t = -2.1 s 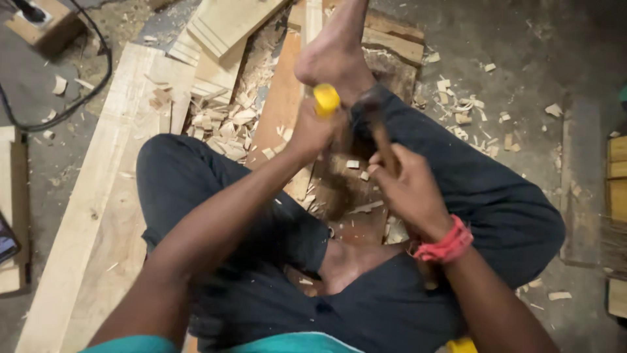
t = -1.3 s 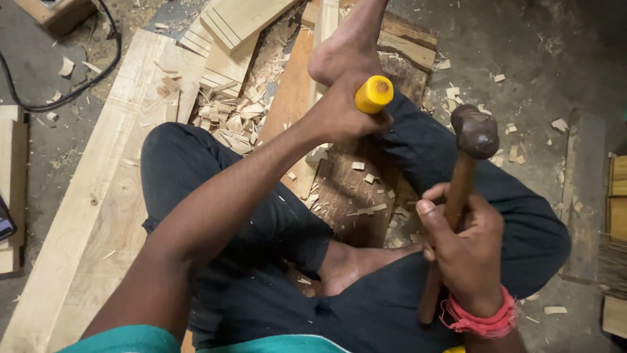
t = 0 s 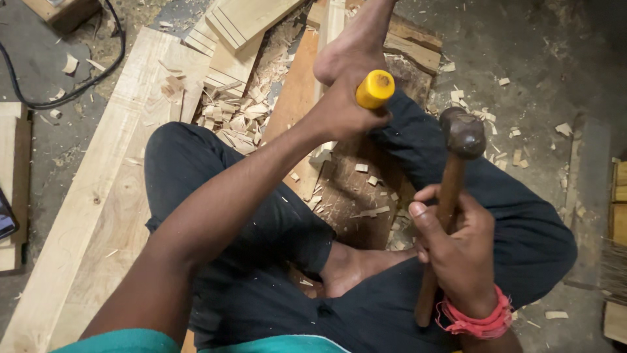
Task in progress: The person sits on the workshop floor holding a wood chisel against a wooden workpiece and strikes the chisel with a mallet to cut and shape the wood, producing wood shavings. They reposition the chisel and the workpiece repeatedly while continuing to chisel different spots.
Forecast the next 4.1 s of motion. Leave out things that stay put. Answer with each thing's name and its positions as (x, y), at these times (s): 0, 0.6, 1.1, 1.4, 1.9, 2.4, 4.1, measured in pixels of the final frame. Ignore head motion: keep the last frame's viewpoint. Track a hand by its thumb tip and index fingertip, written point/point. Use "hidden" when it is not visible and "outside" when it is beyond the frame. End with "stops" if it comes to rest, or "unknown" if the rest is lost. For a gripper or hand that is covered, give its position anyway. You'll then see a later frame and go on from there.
yellow-handled wide chisel: (371, 94) (374, 98) (369, 103) (360, 113) (378, 96) (372, 103) (348, 115)
wooden-handled hammer: (448, 201) (444, 199) (559, 184) (441, 145) (577, 207) (579, 174) (407, 157)
left hand: (388, 117)/(389, 95) (389, 120)/(386, 107) (383, 125)/(382, 116) (372, 132)/(378, 122) (389, 122)/(390, 95) (384, 125)/(383, 116) (374, 138)/(376, 124)
right hand: (415, 206)/(418, 201) (412, 204)/(414, 197) (502, 131)/(527, 107) (425, 160)/(430, 133) (575, 149)/(586, 136) (506, 165)/(508, 157) (399, 163)/(405, 133)

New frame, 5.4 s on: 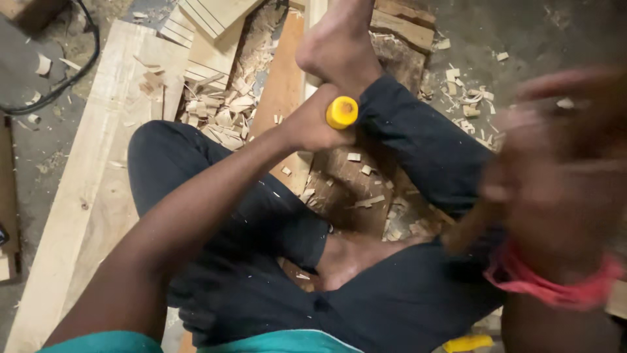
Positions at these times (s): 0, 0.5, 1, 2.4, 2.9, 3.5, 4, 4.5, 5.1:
yellow-handled wide chisel: (340, 115) (335, 116) (334, 118) (257, 84) (297, 81) (302, 77) (290, 124) (287, 121) (289, 93)
wooden-handled hammer: (519, 181) (510, 182) (487, 169) (344, 265) (344, 265) (344, 265) (332, 263) (342, 257) (366, 229)
pale wooden workpiece block: (312, 86) (312, 86) (312, 86) (325, 72) (317, 74) (315, 80) (309, 93) stops
left hand: (350, 138)/(359, 125) (348, 140)/(356, 130) (350, 146)/(350, 133) (285, 102)/(258, 87) (321, 86)/(307, 73) (323, 76)/(317, 68) (320, 133)/(309, 110) (316, 128)/(309, 107) (316, 109)/(307, 104)
right hand: (480, 143)/(493, 125) (465, 150)/(480, 129) (448, 157)/(458, 141) (336, 128)/(331, 123) (326, 149)/(323, 157) (329, 171)/(344, 162) (311, 194)/(333, 178) (337, 222)/(352, 215) (364, 221)/(371, 184)

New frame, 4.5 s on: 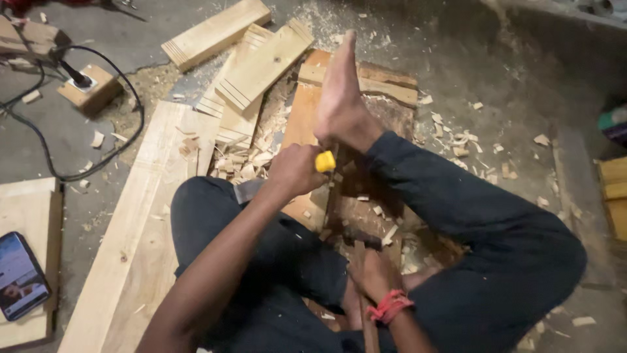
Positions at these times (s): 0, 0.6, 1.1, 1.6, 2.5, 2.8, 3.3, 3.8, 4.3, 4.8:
yellow-handled wide chisel: (302, 172) (307, 146) (311, 137) (319, 138) (286, 130) (309, 141) (312, 147) (332, 142) (330, 147) (324, 150)
wooden-handled hammer: (364, 294) (390, 250) (405, 218) (452, 115) (433, 183) (437, 193) (434, 201) (474, 149) (382, 168) (378, 171)
left hand: (327, 175)/(320, 158) (330, 158)/(322, 153) (333, 151)/(326, 146) (341, 153)/(332, 147) (314, 135)/(295, 118) (341, 146)/(327, 143) (340, 153)/(326, 151) (357, 150)/(345, 147) (347, 158)/(349, 144) (341, 158)/(343, 148)
right hand: (352, 265)/(366, 258) (381, 255)/(383, 221) (393, 223)/(394, 182) (380, 150)/(368, 124) (420, 186)/(422, 172) (420, 197)/(423, 188) (415, 205)/(418, 196) (433, 87)/(439, 87) (389, 178)/(383, 139) (372, 181)/(378, 152)

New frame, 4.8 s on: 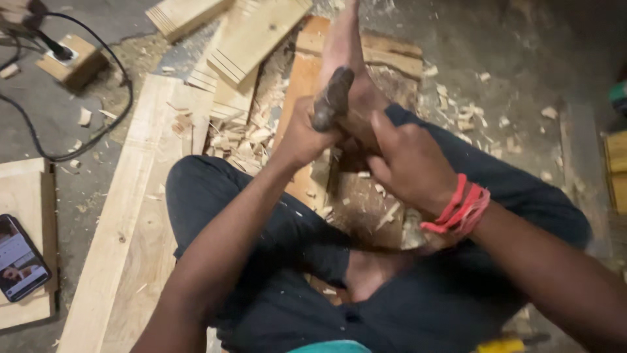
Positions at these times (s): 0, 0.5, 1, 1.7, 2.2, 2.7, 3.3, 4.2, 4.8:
yellow-handled wide chisel: (324, 126) (322, 114) (312, 114) (308, 115) (307, 112) (305, 113) (304, 114) (308, 104) (328, 115)
wooden-handled hammer: (384, 147) (386, 272) (385, 270) (385, 270) (385, 270) (385, 270) (385, 270) (395, 262) (545, 100)
left hand: (342, 134)/(344, 124) (346, 129)/(335, 123) (336, 127)/(329, 122) (335, 127)/(327, 122) (333, 126)/(325, 120) (333, 125)/(324, 120) (332, 125)/(323, 120) (340, 112)/(328, 109) (355, 127)/(343, 126)
right hand: (375, 157)/(382, 127) (362, 233)/(363, 214) (317, 78)/(322, 58) (313, 70)/(319, 49) (312, 70)/(319, 49) (311, 72)/(319, 51) (311, 76)/(320, 57) (373, 217)/(370, 199) (446, 99)/(450, 58)

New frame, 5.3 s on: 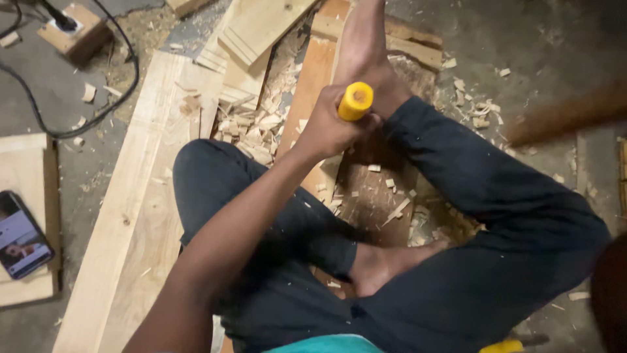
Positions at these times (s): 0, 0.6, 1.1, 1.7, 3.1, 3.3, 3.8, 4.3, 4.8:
yellow-handled wide chisel: (354, 105) (343, 105) (343, 111) (313, 107) (331, 105) (335, 105) (351, 106) stops
wooden-handled hammer: (598, 106) (580, 58) (570, 73) (577, 139) (498, 176) (494, 171) (575, 128) (580, 117) (590, 119)
left hand: (375, 120)/(366, 117) (367, 119)/(354, 117) (365, 127)/(352, 125) (349, 116)/(330, 116) (359, 116)/(346, 115) (363, 119)/(350, 115) (372, 120)/(363, 116) (370, 125)/(359, 121) (376, 128)/(371, 120)
right hand: (336, 87)/(335, 76) (408, 114)/(409, 75) (413, 124)/(419, 96) (520, 130)/(530, 119) (459, 174)/(468, 162) (455, 171)/(465, 157) (439, 113)/(453, 85) (421, 126)/(430, 90) (428, 102)/(441, 68)

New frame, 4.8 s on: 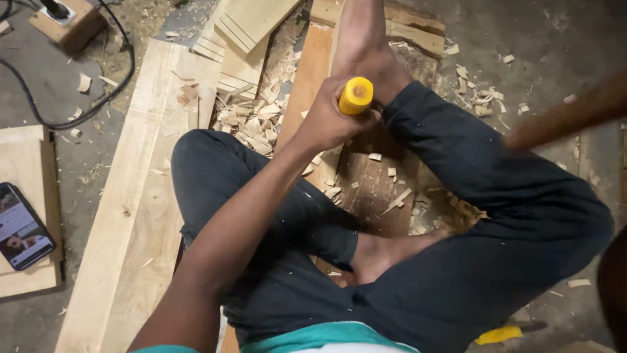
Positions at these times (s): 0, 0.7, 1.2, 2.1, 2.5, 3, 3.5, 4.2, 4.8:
yellow-handled wide chisel: (354, 100) (348, 105) (348, 108) (350, 114) (347, 122) (351, 142) (286, 54) (382, 97) (379, 91)
wooden-handled hammer: (598, 106) (524, 98) (516, 101) (539, 130) (400, 146) (393, 159) (459, 216) (455, 240) (612, 250)
left hand: (377, 118)/(371, 110) (368, 120)/(366, 113) (369, 122)/(357, 116) (373, 127)/(363, 119) (370, 129)/(362, 120) (368, 156)/(368, 139) (314, 63)/(302, 45) (398, 123)/(397, 111) (392, 118)/(392, 102)
right hand: (430, 91)/(444, 55) (403, 127)/(403, 103) (426, 123)/(433, 102) (486, 120)/(491, 82) (404, 157)/(402, 139) (393, 164)/(395, 148) (435, 217)/(434, 207) (432, 238)/(431, 224) (499, 147)/(505, 116)

